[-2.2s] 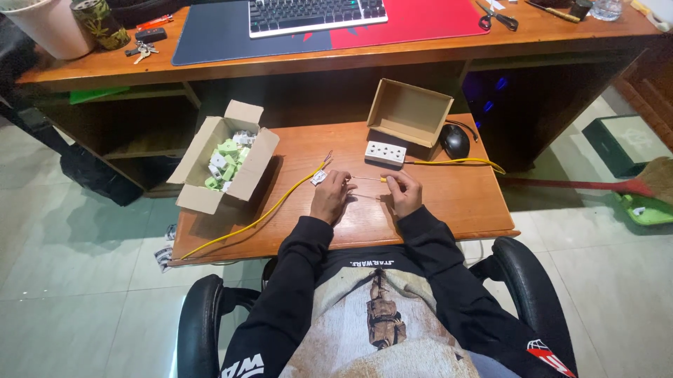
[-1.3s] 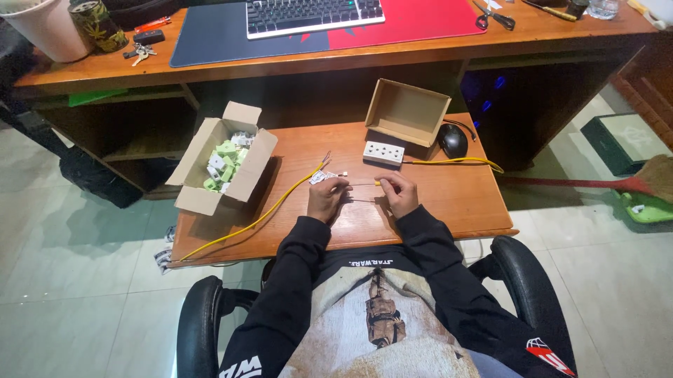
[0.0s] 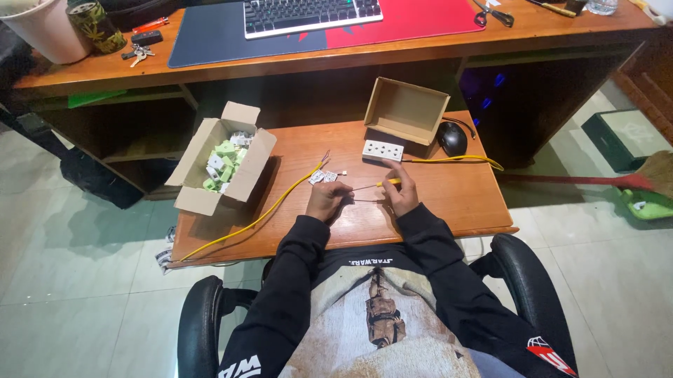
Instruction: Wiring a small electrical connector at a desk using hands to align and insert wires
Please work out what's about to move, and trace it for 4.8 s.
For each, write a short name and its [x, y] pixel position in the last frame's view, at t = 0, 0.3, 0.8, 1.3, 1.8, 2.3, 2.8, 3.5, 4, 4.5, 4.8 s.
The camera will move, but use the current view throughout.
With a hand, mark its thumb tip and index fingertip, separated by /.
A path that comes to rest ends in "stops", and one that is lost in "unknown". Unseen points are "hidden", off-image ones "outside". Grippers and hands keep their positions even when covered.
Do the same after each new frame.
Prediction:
right hand: [383, 180]/[382, 160] [380, 180]/[377, 163] [381, 181]/[381, 162] [377, 179]/[378, 166] [374, 183]/[375, 166] [376, 182]/[376, 165] [376, 183]/[378, 166] [381, 178]/[378, 176] [381, 178]/[377, 169] stops

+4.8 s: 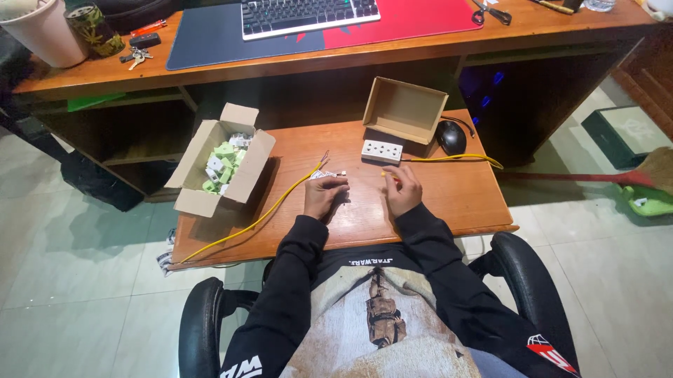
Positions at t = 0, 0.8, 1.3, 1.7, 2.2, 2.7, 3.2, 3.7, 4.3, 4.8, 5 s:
left hand: [355, 191]/[352, 181] [359, 191]/[352, 181] [350, 183]/[345, 172] [351, 183]/[343, 167] [322, 158]/[317, 146] [338, 176]/[342, 170] [343, 185]/[342, 168] [342, 180]/[346, 174] [338, 175]/[341, 172] stops
right hand: [385, 176]/[382, 169] [352, 197]/[351, 190] [350, 180]/[351, 191] [353, 178]/[354, 190] [351, 179]/[354, 187] [350, 182]/[350, 182] [352, 185]/[350, 180] stops

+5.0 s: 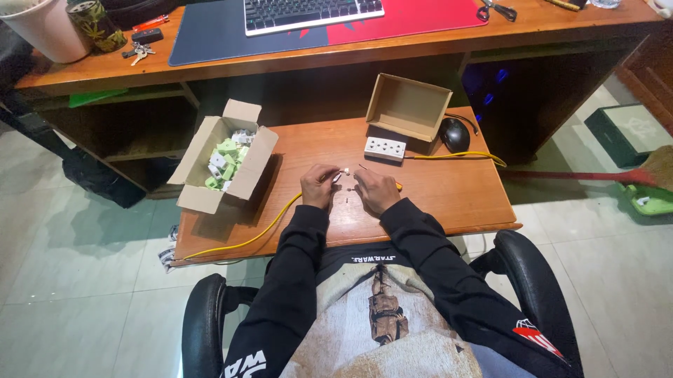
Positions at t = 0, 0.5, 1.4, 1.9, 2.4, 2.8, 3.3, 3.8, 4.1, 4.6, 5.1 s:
left hand: [341, 170]/[340, 168] [343, 171]/[342, 163] [343, 177]/[338, 168] [349, 177]/[345, 164] [347, 177]/[344, 163] [346, 176]/[342, 164] [349, 178]/[346, 173] [345, 177]/[348, 172] [348, 178]/[350, 173] stops
right hand: [355, 185]/[354, 177] [352, 190]/[352, 182] [347, 185]/[345, 178] [348, 175]/[351, 176] [344, 177]/[357, 179] [348, 189]/[346, 182] [349, 177]/[351, 179] [349, 180]/[353, 178] [351, 188]/[352, 175] [350, 188]/[350, 178] [353, 182]/[349, 170]

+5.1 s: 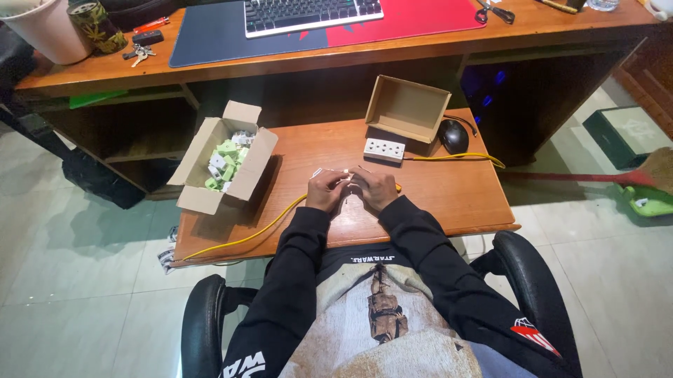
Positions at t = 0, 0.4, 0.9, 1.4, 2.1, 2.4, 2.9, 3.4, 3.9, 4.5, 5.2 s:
yellow-handled screwdriver: [381, 180] [381, 180] [381, 180] [383, 183] [386, 188] [388, 185] [374, 170] [364, 168] [357, 169] stops
right hand: [353, 183]/[350, 170] [355, 187]/[351, 177] [356, 182]/[352, 184] [360, 180]/[358, 168] [382, 191]/[390, 179] [390, 190]/[395, 184] [375, 169]/[375, 163] [360, 168]/[364, 172] [359, 171]/[357, 172] [356, 169]/[354, 169] [353, 172]/[355, 172]

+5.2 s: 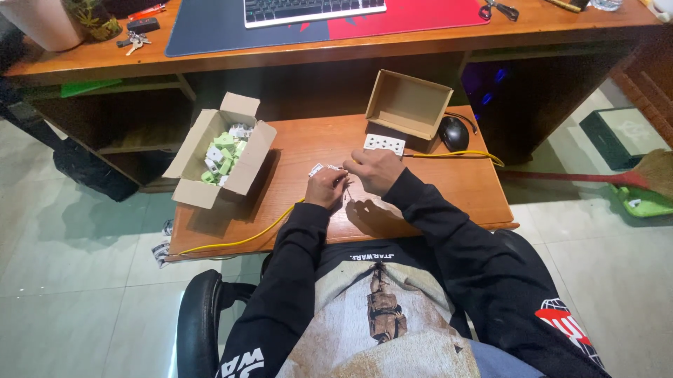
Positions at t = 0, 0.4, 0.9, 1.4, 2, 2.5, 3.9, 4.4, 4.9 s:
yellow-handled screwdriver: [353, 166] [356, 165] [352, 167] [352, 168] [351, 167] [349, 168] [367, 175] [356, 177] [361, 177]
left hand: [346, 179]/[347, 173] [346, 180]/[347, 174] [347, 180]/[346, 176] [347, 180]/[347, 175] [345, 179]/[344, 177] [345, 181]/[346, 177] [342, 168]/[337, 162] stops

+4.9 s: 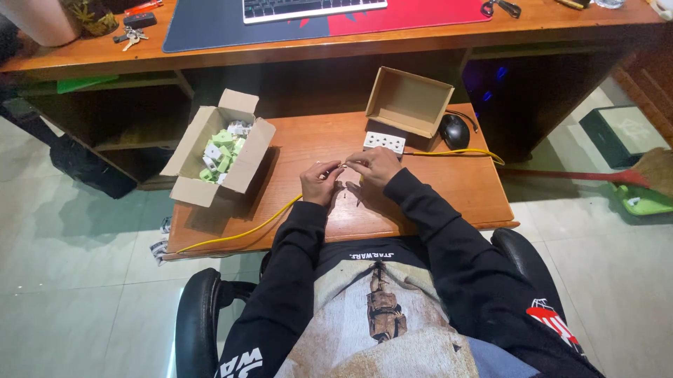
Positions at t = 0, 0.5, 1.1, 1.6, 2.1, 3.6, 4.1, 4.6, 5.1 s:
yellow-handled screwdriver: [361, 174] [363, 175] hidden hidden hidden [356, 157] [350, 164] [348, 167] hidden
left hand: [345, 167]/[341, 160] [344, 167]/[340, 160] [347, 170]/[344, 166] [347, 169]/[342, 164] [348, 170]/[345, 167] [347, 174]/[345, 168] [345, 175]/[345, 169] [346, 177]/[346, 173] [344, 176]/[339, 182]
right hand: [347, 164]/[344, 161] [349, 164]/[350, 164] [351, 167]/[363, 168] [353, 167]/[363, 168] [352, 166]/[363, 169] [350, 161]/[357, 154] [344, 168]/[349, 161] [350, 168]/[346, 165] [345, 174]/[341, 173]

